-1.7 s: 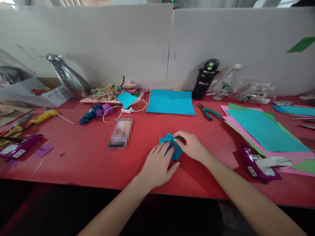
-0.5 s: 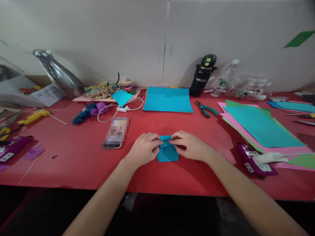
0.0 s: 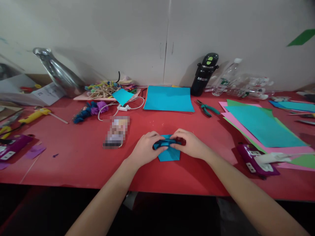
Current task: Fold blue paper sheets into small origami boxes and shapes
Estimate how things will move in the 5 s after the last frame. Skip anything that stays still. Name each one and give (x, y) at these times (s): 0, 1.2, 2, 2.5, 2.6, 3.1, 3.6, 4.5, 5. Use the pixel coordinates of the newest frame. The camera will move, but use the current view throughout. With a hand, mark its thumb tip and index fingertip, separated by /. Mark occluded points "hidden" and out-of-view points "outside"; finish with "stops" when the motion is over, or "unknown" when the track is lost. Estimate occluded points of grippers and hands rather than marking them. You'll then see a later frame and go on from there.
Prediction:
left hand: (166, 146)/(166, 141) (161, 140)/(163, 138) (161, 141)/(164, 142) (160, 141)/(164, 143) (159, 141)/(164, 143) (161, 147)/(164, 149) (166, 144)/(161, 145) (170, 144)/(164, 141) (169, 140)/(167, 142)
right hand: (171, 144)/(170, 141) (171, 137)/(170, 139) (167, 143)/(166, 142) (167, 143)/(166, 142) (169, 142)/(166, 142) (174, 147)/(166, 147) (171, 143)/(173, 141) (171, 140)/(172, 135) (170, 140)/(174, 145)

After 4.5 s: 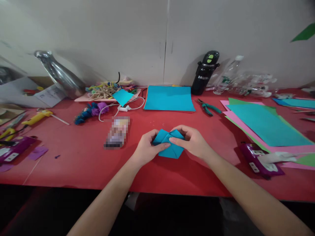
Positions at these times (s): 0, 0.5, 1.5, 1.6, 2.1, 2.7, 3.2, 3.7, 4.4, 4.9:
folded blue origami paper: (169, 144) (172, 150) stops
left hand: (171, 144)/(164, 141) (169, 140)/(167, 142) (172, 145)/(170, 145) (172, 145)/(171, 145) (171, 144)/(167, 145) (171, 143)/(169, 145) (171, 144)/(169, 146) (171, 146)/(169, 148) stops
right hand: (171, 140)/(172, 135) (171, 141)/(174, 145) (169, 139)/(173, 142) (169, 139)/(173, 142) (170, 134)/(173, 143) (169, 139)/(172, 143) (171, 139)/(172, 142) (174, 133)/(182, 145) (167, 142)/(175, 142) (170, 137)/(167, 136)

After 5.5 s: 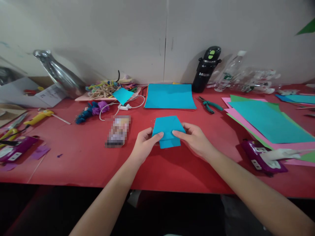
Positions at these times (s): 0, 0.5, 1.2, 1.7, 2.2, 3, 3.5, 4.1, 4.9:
folded blue origami paper: (168, 131) (169, 134) (171, 134) (170, 134) (170, 134) (169, 136) (169, 134) (170, 138) (167, 135)
left hand: (163, 133)/(163, 133) (168, 136)/(164, 144) (171, 139)/(164, 146) (170, 142)/(166, 144) (169, 140)/(165, 142) (168, 142)/(163, 142) (164, 134)/(165, 140) (165, 139)/(167, 134) (167, 139)/(163, 126)
right hand: (173, 133)/(171, 129) (174, 133)/(173, 132) (171, 139)/(171, 140) (171, 141)/(170, 140) (170, 140)/(172, 142) (174, 142)/(171, 144) (172, 141)/(170, 141) (172, 137)/(170, 137) (171, 136)/(170, 138)

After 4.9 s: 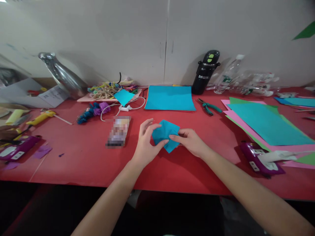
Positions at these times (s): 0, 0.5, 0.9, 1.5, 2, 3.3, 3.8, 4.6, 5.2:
folded blue origami paper: (167, 136) (165, 127) (163, 133) (164, 134) stops
left hand: (166, 140)/(163, 127) (165, 139)/(165, 128) (166, 143)/(166, 131) (161, 141)/(167, 142) (162, 140)/(163, 145) (165, 143)/(167, 138) (164, 143)/(168, 143) (161, 139)/(162, 141) (161, 138)/(162, 137)
right hand: (170, 137)/(169, 139) (171, 142)/(165, 134) (170, 143)/(161, 140) (171, 142)/(166, 144) (172, 137)/(169, 138) (171, 141)/(171, 141) (172, 140)/(172, 140) (173, 136)/(170, 135) (172, 136)/(172, 137)

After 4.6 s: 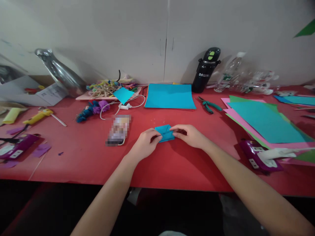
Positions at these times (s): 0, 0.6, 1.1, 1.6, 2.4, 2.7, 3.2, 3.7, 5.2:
folded blue origami paper: (165, 133) (165, 134) (165, 134) (166, 134) (164, 134) (164, 133) (165, 134) (163, 134) (165, 140)
left hand: (161, 137)/(162, 139) (161, 136)/(162, 136) (161, 138)/(163, 139) (160, 138)/(163, 137) (157, 149)/(166, 141) (157, 149)/(165, 143) (153, 150)/(165, 143) (160, 152)/(167, 142) (167, 145)/(158, 126)
right hand: (173, 134)/(170, 133) (172, 134)/(172, 135) (173, 136)/(172, 137) (174, 136)/(173, 137) (172, 143)/(166, 142) (176, 141)/(171, 143) (184, 137)/(176, 139) (168, 161)/(165, 135) (170, 138)/(168, 137)

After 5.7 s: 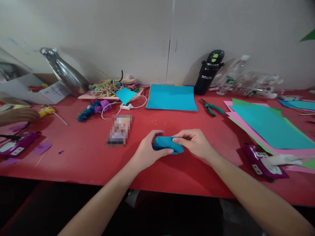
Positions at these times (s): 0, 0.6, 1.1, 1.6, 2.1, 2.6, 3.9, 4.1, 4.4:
folded blue origami paper: (168, 144) (164, 137) (167, 131) (167, 132) (168, 134) (171, 131) (172, 130) (171, 131) (170, 133)
left hand: (171, 150)/(165, 135) (167, 140)/(160, 136) (169, 141)/(166, 137) (170, 142)/(168, 140) (166, 141)/(163, 132) (162, 139)/(165, 137) stops
right hand: (173, 140)/(172, 140) (170, 145)/(169, 147) (171, 140)/(173, 146) (174, 136)/(176, 147) (175, 137)/(178, 141) (177, 136)/(175, 126) (176, 142)/(173, 139) (175, 144)/(172, 141) (175, 145)/(172, 147)

